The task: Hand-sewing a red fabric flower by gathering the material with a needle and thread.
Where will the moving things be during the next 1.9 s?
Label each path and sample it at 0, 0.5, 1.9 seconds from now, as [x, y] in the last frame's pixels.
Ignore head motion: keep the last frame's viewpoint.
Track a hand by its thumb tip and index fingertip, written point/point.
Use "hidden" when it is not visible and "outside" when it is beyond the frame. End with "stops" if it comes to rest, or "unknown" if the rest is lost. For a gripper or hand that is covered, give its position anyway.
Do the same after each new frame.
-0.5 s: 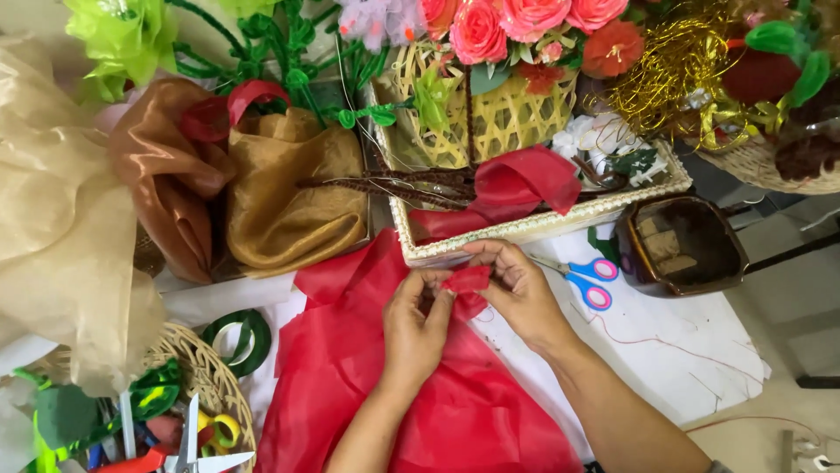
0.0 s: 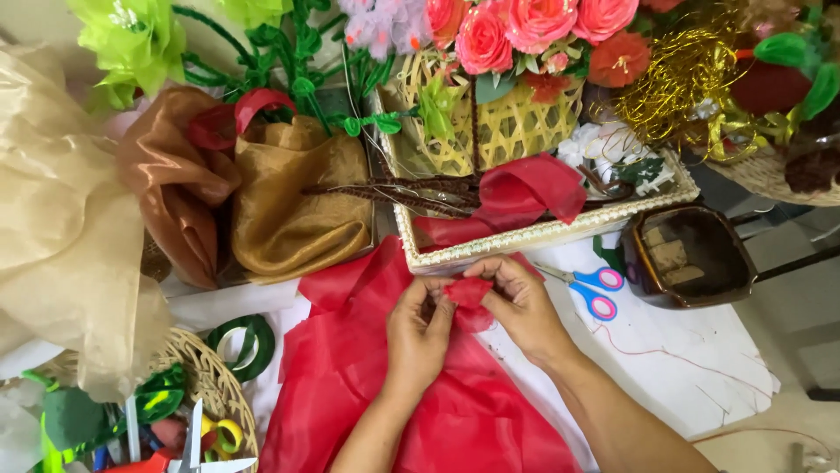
right hand: [473, 291]/[469, 276] [470, 300]/[465, 285] [461, 276]/[459, 279]

